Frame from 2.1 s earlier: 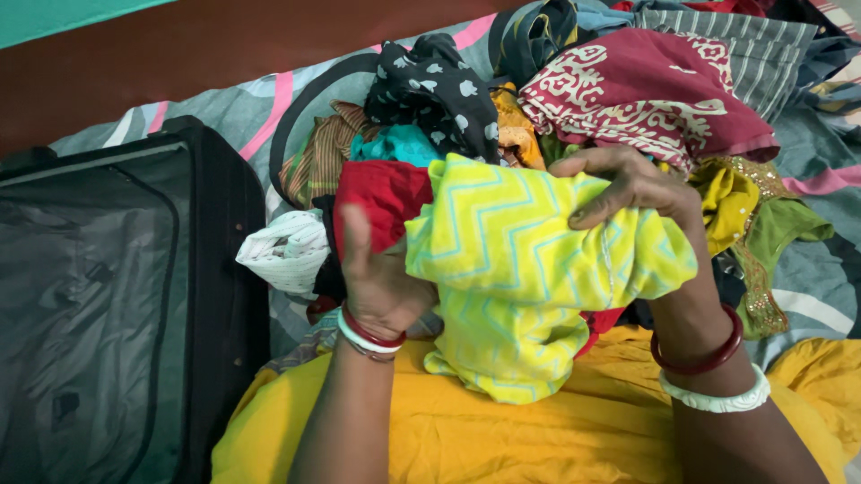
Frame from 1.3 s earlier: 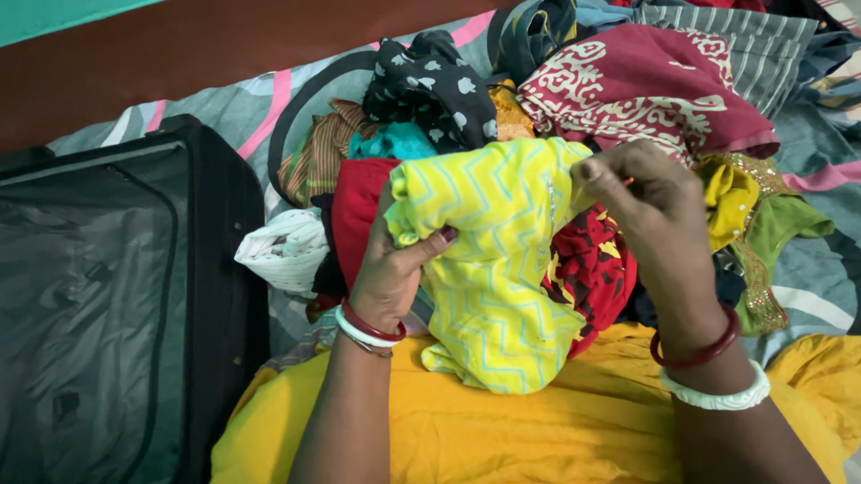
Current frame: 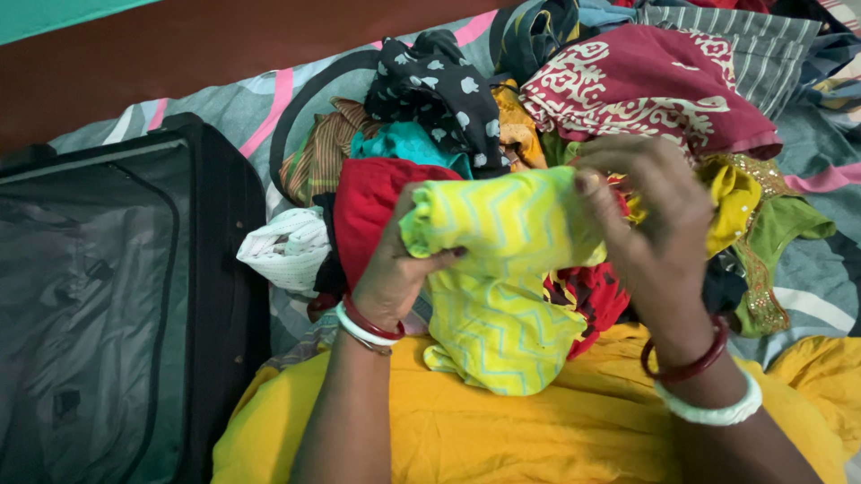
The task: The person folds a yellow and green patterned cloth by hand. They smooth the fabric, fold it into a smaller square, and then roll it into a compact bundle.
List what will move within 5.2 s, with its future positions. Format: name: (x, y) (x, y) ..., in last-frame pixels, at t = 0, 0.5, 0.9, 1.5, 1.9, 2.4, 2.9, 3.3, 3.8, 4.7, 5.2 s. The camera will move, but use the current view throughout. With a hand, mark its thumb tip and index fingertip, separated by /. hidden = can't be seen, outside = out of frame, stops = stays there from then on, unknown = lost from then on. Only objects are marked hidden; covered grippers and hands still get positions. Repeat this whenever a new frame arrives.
yellow-green zigzag cloth: (500, 261) (493, 278) (514, 267) (505, 242) (525, 255) (542, 249) (542, 263) (533, 275) (533, 290) (532, 272) (525, 264)
left hand: (463, 257)/(447, 194) (473, 266)/(464, 212) (441, 250)/(441, 193) (443, 238)/(427, 185) (473, 278)/(469, 215) (434, 252)/(451, 211) (462, 278)/(469, 220) (433, 263)/(442, 218) (435, 234)/(450, 196) (370, 216)/(438, 210) (446, 292)/(457, 183)
right hand: (579, 183)/(589, 173) (497, 271)/(506, 212) (643, 174)/(552, 183) (549, 284)/(544, 192) (574, 251)/(574, 200) (584, 262)/(606, 199) (625, 266)/(606, 224) (622, 252)/(599, 215) (597, 262)/(587, 221) (597, 259)/(582, 242) (589, 208)/(590, 153)

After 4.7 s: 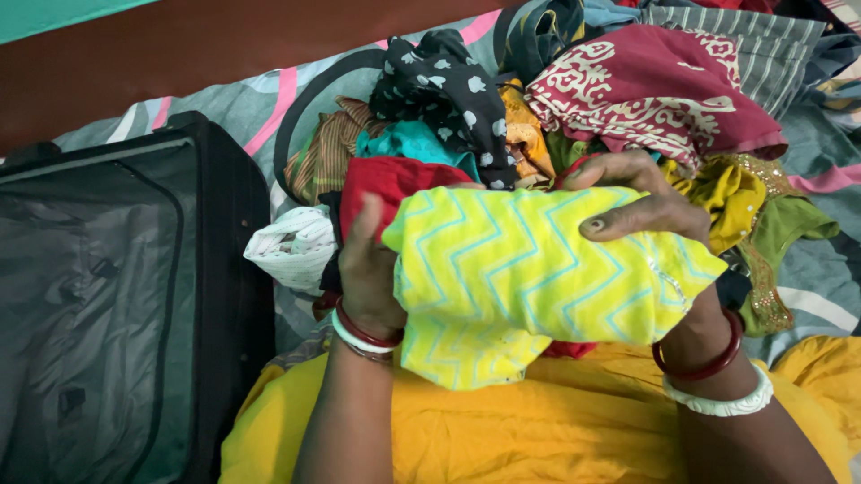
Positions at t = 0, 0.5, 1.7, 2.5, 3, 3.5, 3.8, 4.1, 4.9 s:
yellow-green zigzag cloth: (538, 272) (531, 264) (504, 250) (513, 274) (522, 288) (506, 308) (503, 304) (503, 301) (507, 230)
left hand: (374, 214)/(442, 209) (451, 292)/(462, 182) (463, 253)/(466, 208) (427, 266)/(463, 219) (487, 316)/(469, 271) (490, 328)/(487, 275) (487, 311)/(488, 256) (484, 285)/(475, 226) (515, 251)/(511, 205)
right hand: (606, 259)/(590, 242) (596, 208)/(598, 152) (553, 236)/(537, 207) (551, 251)/(561, 241) (617, 262)/(565, 252) (506, 316)/(490, 257) (513, 325)/(497, 248) (509, 315)/(504, 261) (522, 222)/(517, 199)

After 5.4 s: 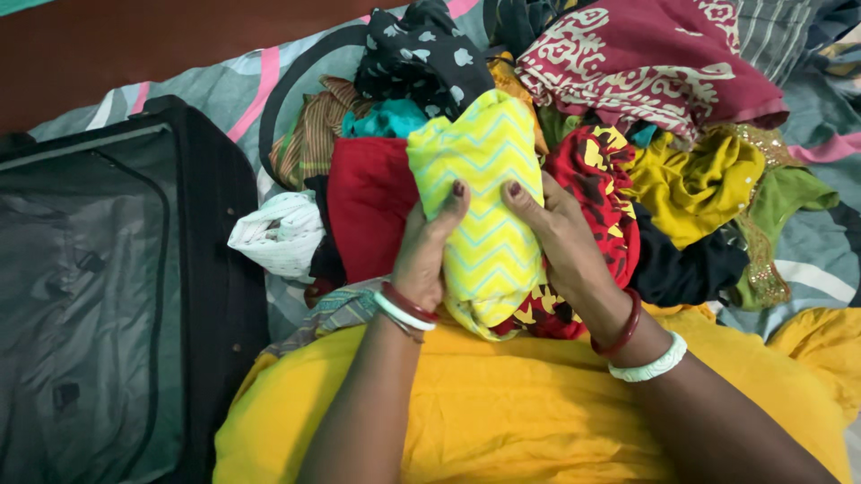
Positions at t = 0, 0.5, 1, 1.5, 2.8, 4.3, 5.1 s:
yellow-green zigzag cloth: (484, 208) (468, 203) (264, 241) (78, 313) (420, 215) (447, 262) (441, 280)
left hand: (463, 191)/(475, 171) (458, 185)/(461, 162) (214, 259)/(249, 195) outside/(57, 247) (318, 278)/(303, 217) (397, 289)/(407, 238) (390, 317)/(414, 255)
right hand: (511, 186)/(501, 166) (455, 223)/(481, 143) (292, 252)/(292, 162) (74, 313)/(66, 196) (464, 232)/(392, 155) (481, 299)/(464, 272) (474, 294)/(469, 292)

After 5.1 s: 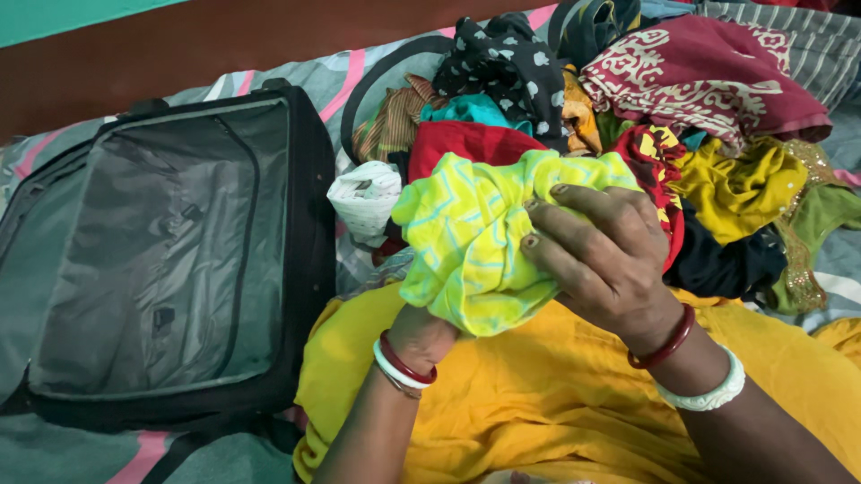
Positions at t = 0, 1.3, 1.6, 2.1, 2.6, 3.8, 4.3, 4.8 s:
yellow-green zigzag cloth: (500, 235) (505, 244) (486, 266) (505, 296) (500, 294) (545, 207) (541, 176) (536, 173)
left hand: (452, 268)/(474, 222) (456, 281)/(463, 250) (448, 301)/(445, 263) (436, 319)/(455, 265) (420, 304)/(440, 256) (476, 222)/(490, 179) (490, 185)/(506, 168) (490, 204)/(494, 169)
right hand: (531, 243)/(530, 233) (516, 292)/(482, 284) (560, 309)/(559, 246) (620, 265)/(607, 246) (604, 279)/(608, 262) (659, 133)/(571, 157) (637, 137)/(582, 141) (601, 193)/(575, 166)

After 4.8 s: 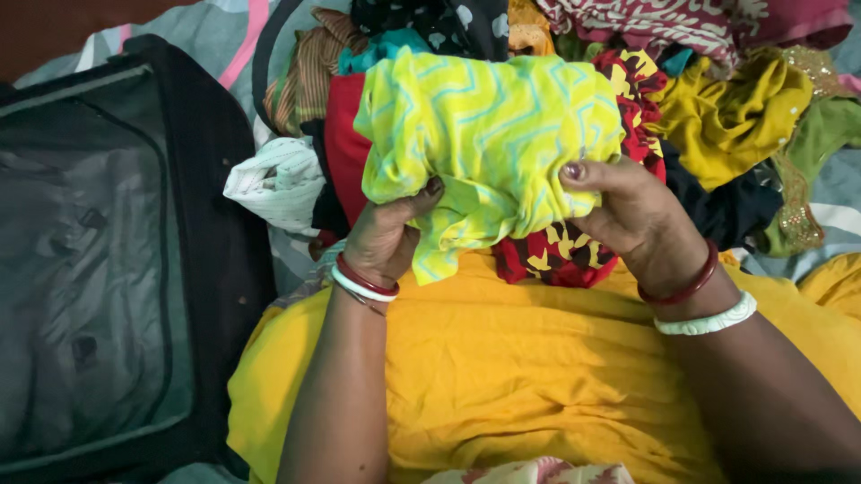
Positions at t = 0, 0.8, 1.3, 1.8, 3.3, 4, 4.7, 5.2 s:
yellow-green zigzag cloth: (487, 148) (502, 178) (485, 171) (488, 183) (483, 207) (495, 201) (495, 199) (493, 181)
left hand: (436, 190)/(438, 146) (412, 181)/(440, 161) (391, 158)/(423, 133) (397, 150)/(424, 131) (374, 140)/(433, 132) (407, 151)/(411, 149) (385, 158)/(382, 161) (528, 210)/(448, 148)
right hand: (563, 170)/(533, 134) (565, 159)/(556, 127) (529, 197)/(521, 159) (589, 201)/(578, 168) (490, 231)/(484, 146) (511, 190)/(486, 178) (512, 186)/(484, 174) (506, 183)/(492, 166)

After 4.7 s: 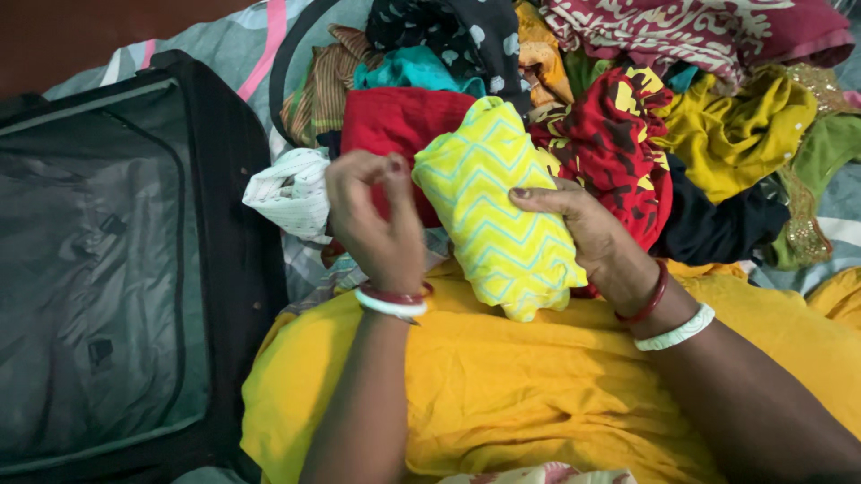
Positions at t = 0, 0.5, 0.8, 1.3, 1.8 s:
yellow-green zigzag cloth: (500, 208) (499, 192) (496, 190) (461, 192) (157, 241)
left hand: (394, 169)/(392, 172) (533, 220)/(455, 160) (458, 192)/(449, 156) (463, 220)/(473, 188) (184, 278)/(182, 236)
right hand: (518, 196)/(490, 185) (512, 194)/(497, 177) (520, 193)/(501, 164) (484, 190)/(461, 156) (196, 242)/(179, 195)

